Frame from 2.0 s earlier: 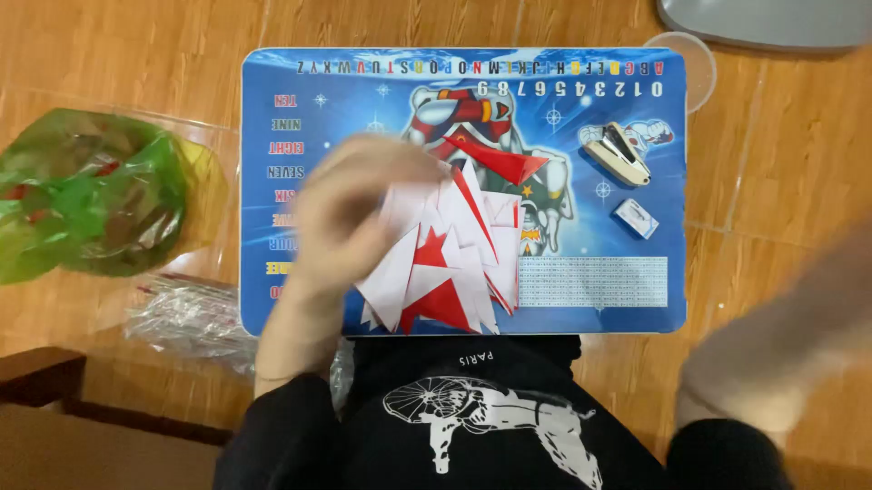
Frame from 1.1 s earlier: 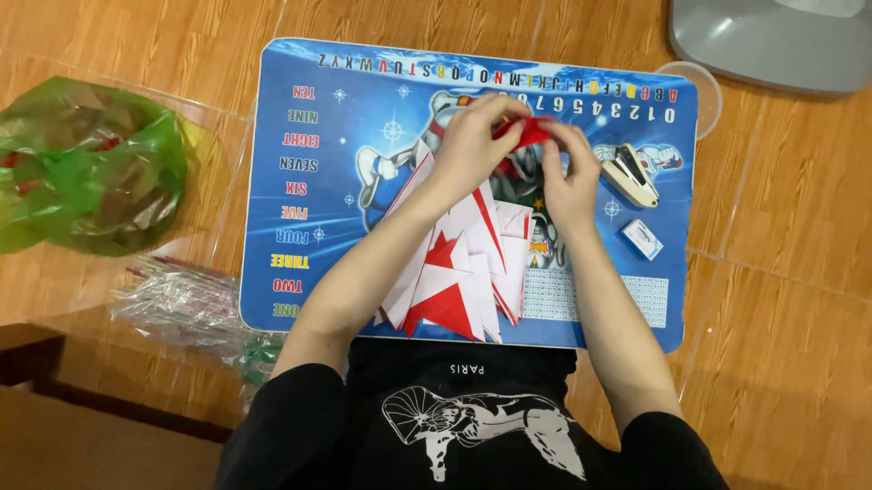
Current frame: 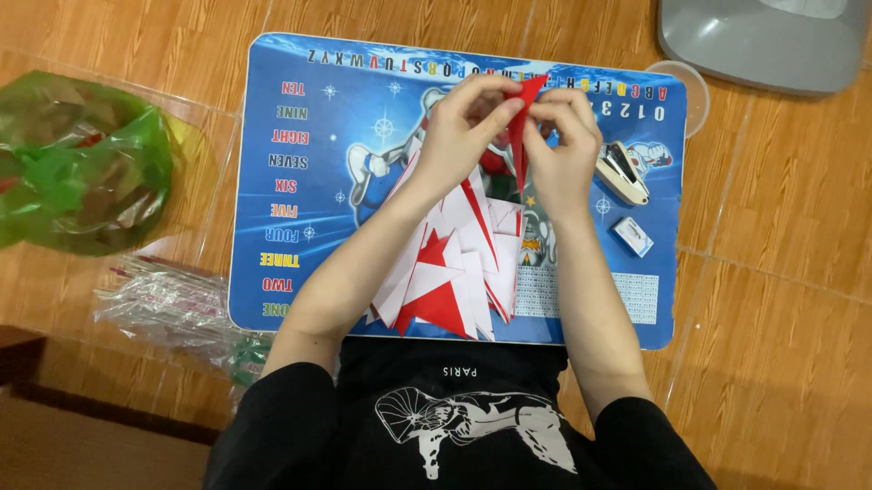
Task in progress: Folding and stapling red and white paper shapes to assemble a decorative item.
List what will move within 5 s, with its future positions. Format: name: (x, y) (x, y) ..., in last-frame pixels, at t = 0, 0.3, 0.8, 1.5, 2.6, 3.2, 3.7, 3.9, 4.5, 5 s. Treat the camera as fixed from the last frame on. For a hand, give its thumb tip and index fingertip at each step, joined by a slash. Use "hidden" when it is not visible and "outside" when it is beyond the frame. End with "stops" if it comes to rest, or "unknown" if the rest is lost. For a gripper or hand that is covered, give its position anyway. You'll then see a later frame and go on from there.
narrow folded red paper petal: (522, 122) (523, 108) (545, 97) (570, 90) (581, 98) (595, 105) (583, 104) (576, 108) (545, 92) (551, 84)
cream stapler: (621, 174) (621, 174) (621, 174) (621, 174) (621, 174) (621, 174) (621, 174) (621, 174) (621, 174) (582, 132)
left hand: (518, 110)/(516, 89) (511, 104)/(515, 102) (522, 117)/(523, 108) (531, 131)/(533, 112) (531, 129)/(539, 107) (537, 129)/(542, 117) (526, 114)/(530, 105) (519, 113)/(526, 107) (500, 99)/(508, 95) (500, 93)/(507, 87)
right hand: (526, 117)/(533, 111) (529, 125)/(533, 117) (544, 116)/(555, 101) (571, 106)/(584, 89) (560, 115)/(551, 116) (561, 116)/(556, 113) (544, 117)/(543, 115) (537, 120)/(532, 119) (645, 219)/(659, 199) (564, 139)/(586, 116)

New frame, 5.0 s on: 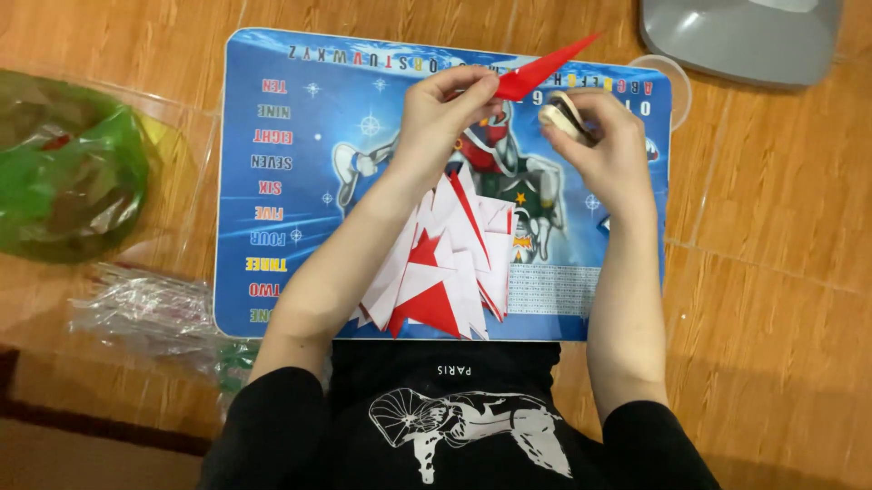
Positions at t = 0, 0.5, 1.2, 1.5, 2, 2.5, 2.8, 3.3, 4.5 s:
narrow folded red paper petal: (537, 72) (556, 99) (562, 112) (558, 111) (513, 52) (550, 86) (540, 98) (477, 107) (477, 107)
cream stapler: (568, 121) (538, 131) (548, 136) (550, 132) (553, 139) (555, 158) stops
left hand: (486, 82)/(493, 77) (504, 99)/(508, 91) (515, 129)/(523, 100) (522, 140)/(522, 104) (488, 97)/(493, 55) (500, 117)/(513, 84) (508, 107)/(529, 87) (481, 66)/(485, 74) (473, 63)/(480, 87)
right hand: (550, 129)/(570, 105) (523, 149)/(535, 103) (524, 149)/(537, 112) (523, 147)/(538, 118) (539, 157)/(545, 126) (529, 147)/(544, 105) (497, 133)/(506, 118) (469, 157)/(488, 154) (475, 154)/(486, 152)

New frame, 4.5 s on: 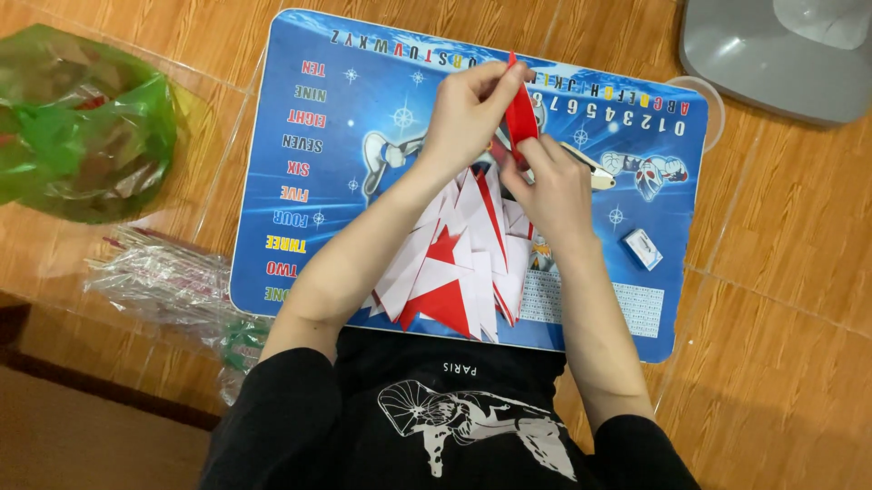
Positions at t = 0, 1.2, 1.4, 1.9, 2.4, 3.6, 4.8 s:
narrow folded red paper petal: (520, 112) (400, 82) (359, 82) (324, 107) stops
folded white and red paper sheets: (485, 218) (485, 218) (485, 218) (485, 213) (506, 208) (506, 221) (498, 245)
left hand: (517, 67)/(520, 92) (416, 63)/(417, 64) (363, 75)/(357, 66) (479, 186)/(494, 167) (496, 161)/(504, 145) (509, 174)/(500, 141) (460, 111)/(460, 121)
right hand: (507, 159)/(519, 158) (542, 173)/(563, 133) (544, 167)/(550, 149) (506, 182)/(512, 178) (508, 177)/(509, 177) (516, 175)/(509, 162) (610, 260)/(591, 245)

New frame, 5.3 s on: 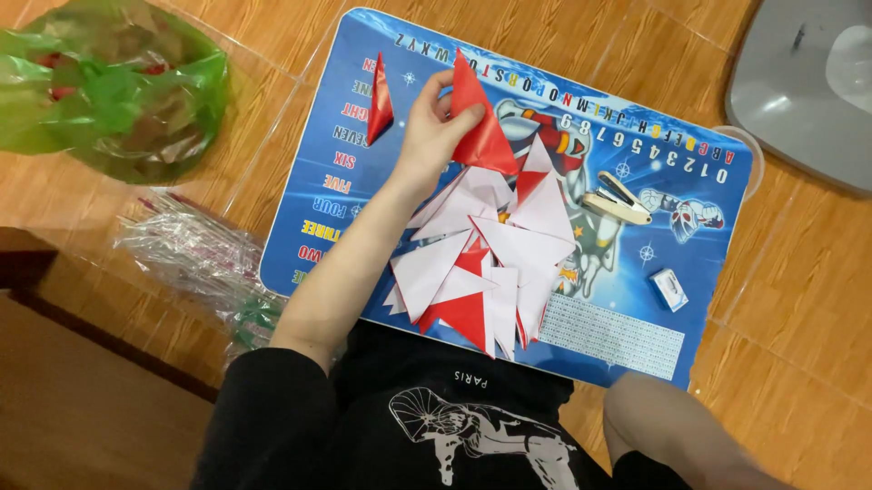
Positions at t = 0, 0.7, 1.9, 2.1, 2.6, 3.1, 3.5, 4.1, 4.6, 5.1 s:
red paper triangle: (478, 125) (460, 112) (456, 191) stops
red paper triangle with white back: (540, 188) (537, 195) (581, 172) (576, 166) (580, 164) (583, 150) (584, 142) (575, 138) (557, 211) (568, 224)
left hand: (477, 106)/(467, 76) (459, 87)/(445, 49) (542, 139)/(547, 134) (549, 138)/(551, 134) (564, 169)/(568, 140) (565, 155)/(565, 133) (571, 140)/(573, 121) (586, 118)/(594, 109) (590, 182)/(587, 173) (607, 204)/(604, 204)
right hand: (824, 446)/(797, 421) (534, 183)/(539, 166) (606, 156)/(596, 130) (650, 148)/(600, 137) (573, 171)/(584, 158) (582, 158)/(597, 147) (589, 155)/(604, 146) (542, 174)/(599, 117) (606, 173)/(612, 156) (636, 178)/(633, 171)

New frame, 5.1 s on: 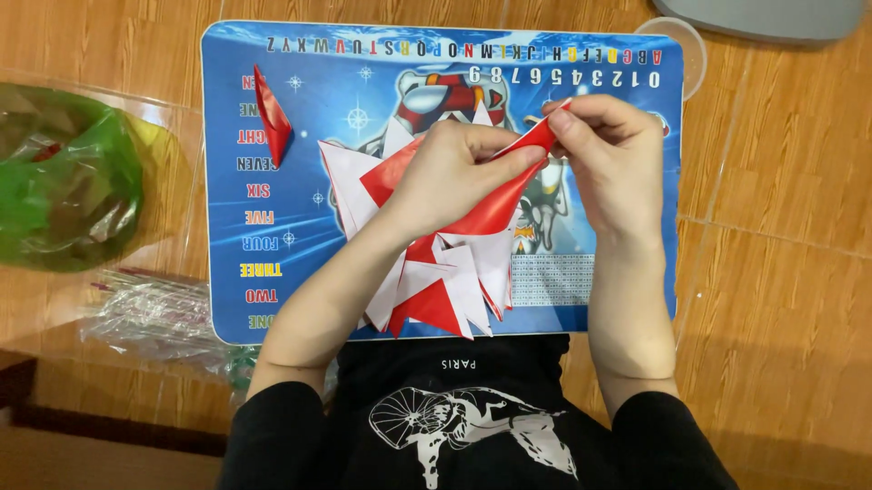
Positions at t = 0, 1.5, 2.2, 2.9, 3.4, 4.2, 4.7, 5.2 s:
red paper triangle with white back: (504, 186) (552, 155) (553, 152) (485, 185) (391, 67) (524, 95) (529, 44) (555, 22)
left hand: (536, 155)/(537, 153) (534, 177)/(531, 174) (533, 181)/(524, 181) (522, 147)/(524, 116) (375, 9)/(387, 3) (493, 63)/(505, 40) (523, 90)/(525, 69) (484, 79)/(504, 72)
right hand: (563, 116)/(559, 109) (599, 98)/(600, 112) (614, 83)/(615, 98) (527, 142)/(529, 145) (528, 174)/(535, 177) (582, 103)/(578, 109) (575, 84)/(575, 89) (597, 50)/(583, 63)

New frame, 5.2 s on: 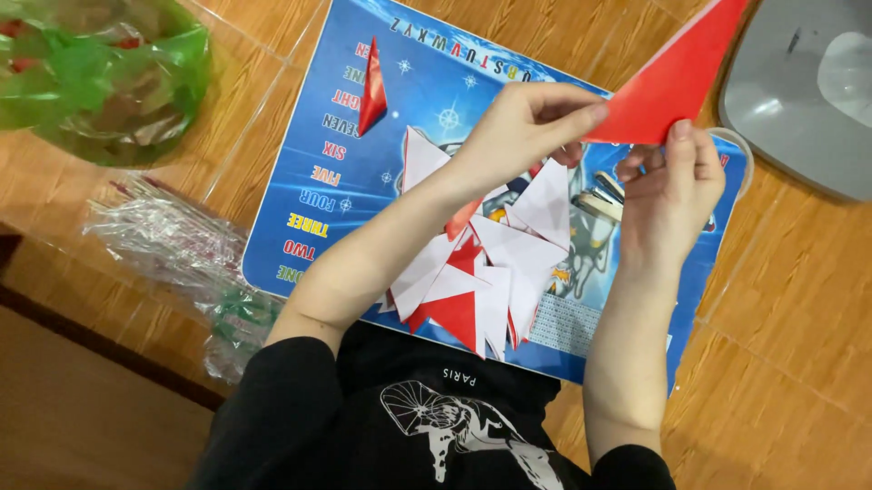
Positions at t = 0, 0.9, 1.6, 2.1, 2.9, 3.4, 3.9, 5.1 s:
red paper triangle with white back: (668, 88) (647, 99) (640, 158) (573, 136) (552, 99) (575, 122) (589, 110) (568, 145)
left hand: (597, 115)/(608, 116) (589, 124)/(592, 121) (585, 156)/(586, 149) (576, 91)/(576, 87) (576, 43)/(576, 7) (609, 88)/(614, 72) (606, 85)/(608, 77) (547, 148)/(545, 140)
right hand: (691, 124)/(673, 132) (672, 135)/(655, 139) (716, 117)/(697, 122) (595, 150)/(592, 151) (540, 170)/(541, 147) (600, 142)/(598, 143) (616, 141)/(614, 140) (584, 144)/(588, 138)

